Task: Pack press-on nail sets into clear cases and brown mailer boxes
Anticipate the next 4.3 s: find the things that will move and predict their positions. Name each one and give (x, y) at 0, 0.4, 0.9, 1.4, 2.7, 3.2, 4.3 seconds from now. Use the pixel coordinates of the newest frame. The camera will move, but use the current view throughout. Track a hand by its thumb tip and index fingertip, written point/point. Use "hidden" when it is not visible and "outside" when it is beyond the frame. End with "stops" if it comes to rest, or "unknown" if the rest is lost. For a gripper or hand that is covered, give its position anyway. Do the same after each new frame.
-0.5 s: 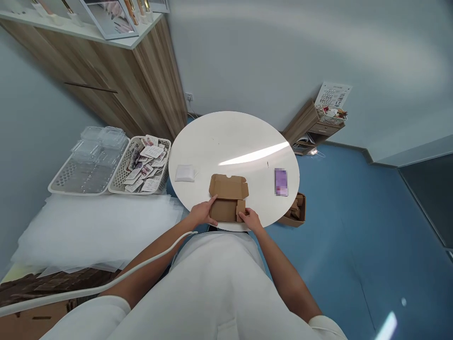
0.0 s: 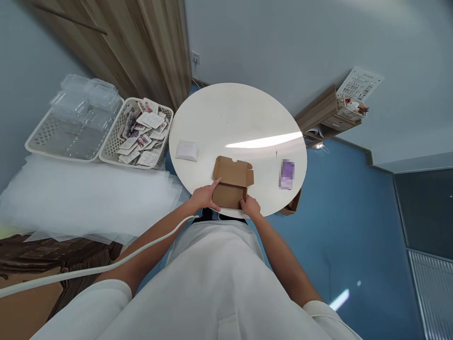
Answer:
brown cardboard mailer box: (231, 185) (240, 181) (248, 179) (252, 171) stops
white foam-wrapped packet: (187, 150) (187, 150) (187, 150) (187, 150) (188, 152) (196, 161) (250, 180)
left hand: (220, 211)/(220, 180) (229, 208)/(225, 177) (238, 194)/(228, 182) (245, 191)/(231, 176) (185, 159)/(175, 149) (188, 164)/(187, 159) (245, 187)/(244, 181)
right hand: (243, 201)/(243, 202) (246, 198)/(252, 196) (256, 199)/(258, 190) (258, 195)/(262, 184) (203, 153)/(203, 155) (202, 162)/(205, 159) (256, 189)/(253, 183)

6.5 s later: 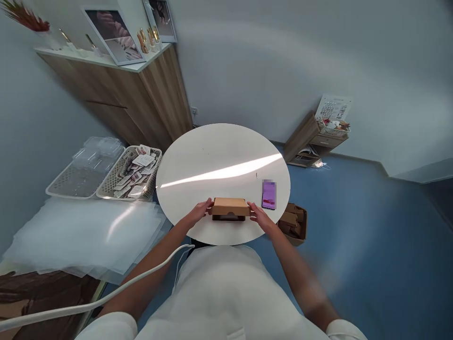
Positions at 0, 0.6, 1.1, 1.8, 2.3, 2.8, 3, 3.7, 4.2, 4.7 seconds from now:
brown cardboard mailer box: (230, 209) (230, 214) (229, 214) (223, 217) (216, 217) (216, 216) (216, 216) (214, 216) (214, 217) (221, 216)
left hand: (211, 198)/(217, 203) (215, 219)/(215, 211) (216, 228)/(215, 217) (205, 235)/(208, 214) (199, 220)/(201, 206) (200, 213)/(203, 208) (201, 212)/(203, 204) (197, 210)/(199, 204) (197, 215)/(202, 208) (203, 221)/(207, 215)
right hand: (254, 204)/(246, 203) (241, 235)/(245, 216) (238, 237)/(243, 218) (229, 238)/(239, 219) (232, 224)/(233, 213) (234, 217)/(233, 213) (233, 216)/(232, 213) (230, 221)/(234, 216) (227, 225)/(224, 220) (229, 230)/(237, 218)

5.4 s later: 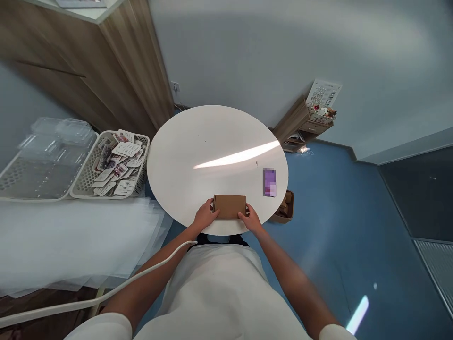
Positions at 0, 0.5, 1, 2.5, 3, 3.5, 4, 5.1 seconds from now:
brown cardboard mailer box: (229, 207) (271, 209) (323, 210) hidden hidden hidden hidden hidden
card of pink press-on nails: hidden hidden hidden hidden hidden (89, 176) (96, 176) (108, 225)
left hand: (218, 210)/(214, 200) (264, 210)/(256, 198) (319, 216)/(310, 204) (148, 255)/(144, 244) (115, 235)/(115, 227) (98, 188)/(93, 187) (105, 183)/(101, 182) (115, 231)/(110, 222)
right hand: (240, 213)/(245, 204) (283, 214)/(284, 207) (329, 221)/(334, 219) (180, 243)/(175, 238) (138, 216)/(140, 214) (112, 180)/(108, 173) (109, 180)/(109, 173) (129, 230)/(126, 221)

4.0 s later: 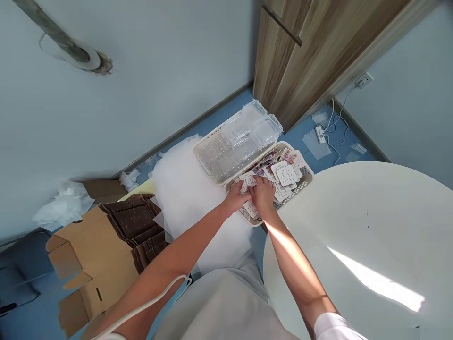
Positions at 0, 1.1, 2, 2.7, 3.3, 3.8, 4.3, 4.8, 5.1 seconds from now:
card of pink press-on nails: (248, 180) (249, 301) outside outside outside (334, 338) (290, 274) (281, 261) (279, 257)
left hand: (251, 198)/(244, 181) (243, 299)/(242, 273) outside outside outside (314, 337)/(330, 305) (277, 273)/(284, 258) (267, 260)/(277, 242) (267, 263)/(277, 242)
right hand: (251, 187)/(254, 177) (255, 323)/(260, 311) outside outside outside outside/(353, 334) (290, 288)/(302, 274) (279, 273)/(292, 261) (275, 272)/(287, 260)

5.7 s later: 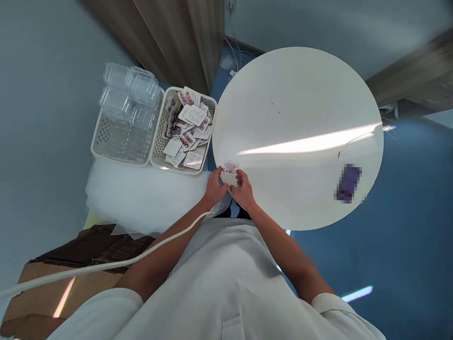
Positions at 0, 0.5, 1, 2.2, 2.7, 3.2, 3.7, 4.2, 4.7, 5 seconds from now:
clear hinged plastic case: hidden hidden hidden hidden hidden hidden (143, 124) (141, 127) (128, 172) (162, 234)
left hand: (225, 184)/(221, 167) (225, 185)/(222, 169) (227, 188)/(221, 172) (198, 258)/(194, 243) (164, 261)/(162, 241) (149, 199)/(150, 186) (139, 127)/(136, 127) (144, 134)/(132, 129) (119, 180)/(112, 176) (154, 247)/(156, 235)
right hand: (232, 187)/(238, 171) (232, 191)/(237, 171) (234, 204)/(240, 180) (222, 240)/(217, 228) (194, 230)/(192, 215) (168, 157)/(167, 142) (152, 132)/(149, 117) (150, 135)/(149, 126) (143, 173)/(149, 164) (172, 243)/(181, 221)

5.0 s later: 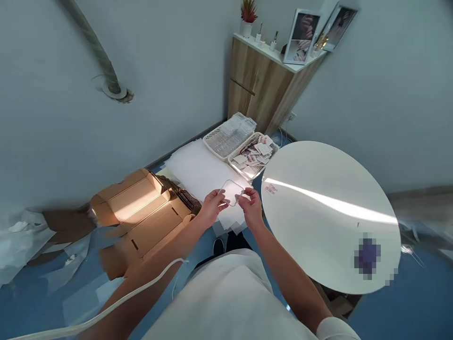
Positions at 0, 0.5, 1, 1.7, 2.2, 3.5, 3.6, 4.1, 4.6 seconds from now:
clear hinged plastic case: (232, 193) (289, 237) (333, 256) (344, 244) (340, 236) (362, 253) (362, 254) (345, 239) (329, 239)
left hand: (225, 197)/(224, 194) (288, 249)/(280, 241) (331, 250)/(321, 241) (341, 240)/(331, 235) (335, 245)/(335, 224) (359, 267)/(352, 240) (359, 268)/(352, 240) (340, 259)/(332, 237) (328, 246)/(319, 240)
right hand: (239, 199)/(244, 192) (298, 253)/(300, 245) (350, 261)/(342, 249) (353, 256)/(351, 240) (345, 248)/(351, 233) (377, 263)/(370, 251) (382, 256)/(369, 250) (362, 241)/(345, 236) (344, 247)/(335, 240)

